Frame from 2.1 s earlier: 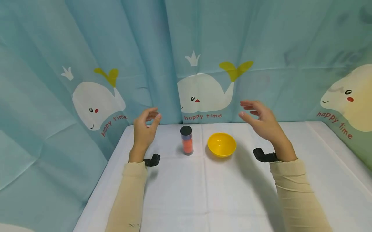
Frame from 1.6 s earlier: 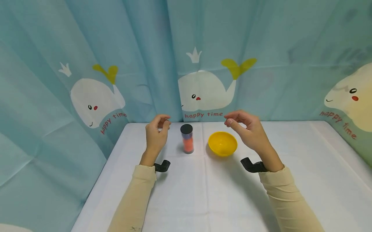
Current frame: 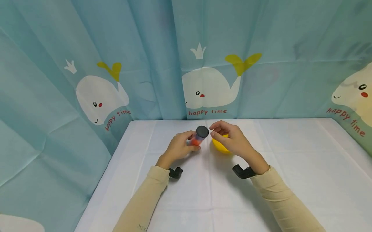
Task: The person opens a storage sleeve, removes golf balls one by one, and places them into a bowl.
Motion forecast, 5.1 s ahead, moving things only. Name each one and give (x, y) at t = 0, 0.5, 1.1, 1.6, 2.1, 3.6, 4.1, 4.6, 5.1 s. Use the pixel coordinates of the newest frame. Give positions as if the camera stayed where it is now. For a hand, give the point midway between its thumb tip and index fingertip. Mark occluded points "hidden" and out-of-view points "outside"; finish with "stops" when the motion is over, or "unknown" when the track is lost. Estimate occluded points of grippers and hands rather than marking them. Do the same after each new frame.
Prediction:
clear plastic storage tube: (198, 138) (199, 137) (201, 134) (201, 132) (202, 132) (199, 134) (193, 129) (190, 125) (188, 124)
black round tube cap: (202, 131) (210, 132) (215, 129) (218, 126) (218, 125) (217, 125) (216, 127) (208, 136) (203, 139)
blue golf ball: (199, 137) (204, 134) (208, 132) (210, 129) (210, 129) (207, 130) (201, 125) (196, 122) (196, 120)
orange golf ball: (196, 142) (198, 139) (198, 135) (200, 132) (199, 133) (197, 134) (191, 129) (187, 126) (185, 125)
orange golf ball: (192, 142) (192, 141) (190, 138) (190, 135) (190, 136) (188, 137) (182, 132) (178, 130) (177, 129)
left hand: (199, 142) (201, 141) (202, 137) (202, 134) (203, 136) (200, 136) (194, 131) (190, 127) (188, 126)
right hand: (211, 132) (209, 132) (212, 130) (216, 126) (216, 126) (215, 127) (215, 128) (208, 138) (202, 142)

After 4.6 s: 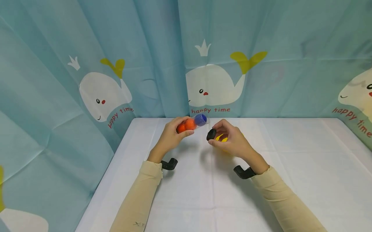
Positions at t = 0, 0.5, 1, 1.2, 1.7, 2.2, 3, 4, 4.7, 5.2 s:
clear plastic storage tube: (193, 124) (192, 123) (192, 123) (192, 123) (191, 122) (192, 123) (193, 123) (195, 125) (200, 129) (203, 130)
black round tube cap: (212, 135) (207, 138) (205, 139) (202, 142) (200, 147) (200, 148) (202, 154) stops
blue golf ball: (200, 120) (199, 119) (200, 119) (199, 119) (198, 118) (199, 119) (200, 121) (202, 122) (209, 127) (212, 129)
orange golf ball: (190, 124) (189, 123) (189, 124) (189, 123) (188, 122) (189, 123) (190, 124) (192, 125) (198, 129) (200, 130)
orange golf ball: (181, 128) (180, 127) (181, 128) (180, 127) (180, 127) (181, 127) (181, 128) (183, 129) (189, 131) (190, 132)
left hand: (193, 126) (191, 124) (192, 125) (191, 123) (191, 123) (191, 124) (192, 124) (193, 126) (200, 130) (202, 131)
right hand: (211, 137) (206, 140) (205, 141) (202, 143) (200, 148) (200, 150) (201, 156) (209, 137) (218, 131) (219, 129)

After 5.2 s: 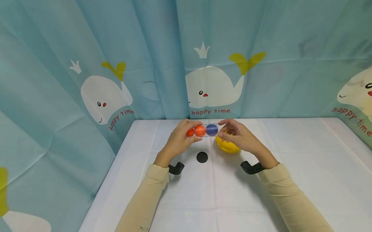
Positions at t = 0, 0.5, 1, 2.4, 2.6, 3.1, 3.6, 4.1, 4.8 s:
blue golf ball: (212, 130) (213, 128) (215, 126) (218, 129) (219, 129) (219, 130) (221, 130) (223, 129) (226, 129)
orange golf ball: (200, 131) (201, 128) (202, 126) (206, 128) stops
orange golf ball: (190, 133) (191, 129) (193, 127) stops

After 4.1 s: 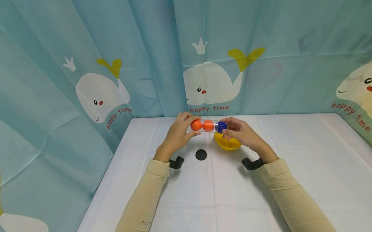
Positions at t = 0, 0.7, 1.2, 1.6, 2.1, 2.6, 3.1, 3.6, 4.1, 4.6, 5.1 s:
blue golf ball: (221, 127) (225, 126) (228, 127) (230, 126) (233, 126) (233, 127) (231, 131) (229, 134) (226, 141) stops
orange golf ball: (196, 125) (193, 125) (188, 125) (188, 125) (189, 126) (189, 126) (190, 127) (190, 127) (190, 127) (191, 127) (198, 126)
right hand: (221, 127) (225, 128) (228, 128) (231, 128) (233, 128) (234, 129) (232, 132) (231, 135) (233, 131) (234, 124) (222, 128)

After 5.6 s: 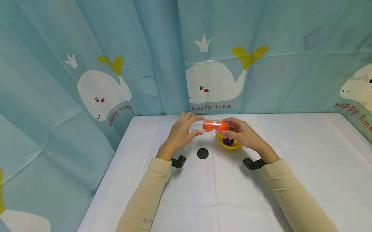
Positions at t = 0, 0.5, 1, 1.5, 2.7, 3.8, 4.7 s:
orange golf ball: (221, 126) (225, 127) (228, 126) (234, 123) (238, 125) (237, 131) (236, 140)
right hand: (220, 128) (222, 129) (225, 128) (232, 124) (237, 125) (236, 131) (239, 128)

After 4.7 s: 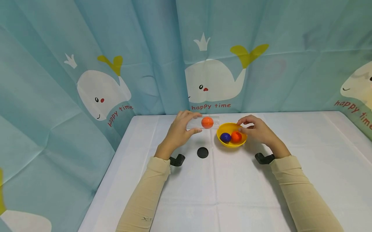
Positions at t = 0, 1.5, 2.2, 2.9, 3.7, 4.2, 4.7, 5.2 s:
orange golf ball: (207, 122) (208, 124) (219, 125) (222, 125) (228, 124) (231, 125) (233, 124) (234, 125)
right hand: (239, 127) (223, 126) (222, 127) (222, 127) (225, 126) (228, 126) (232, 125) (233, 126)

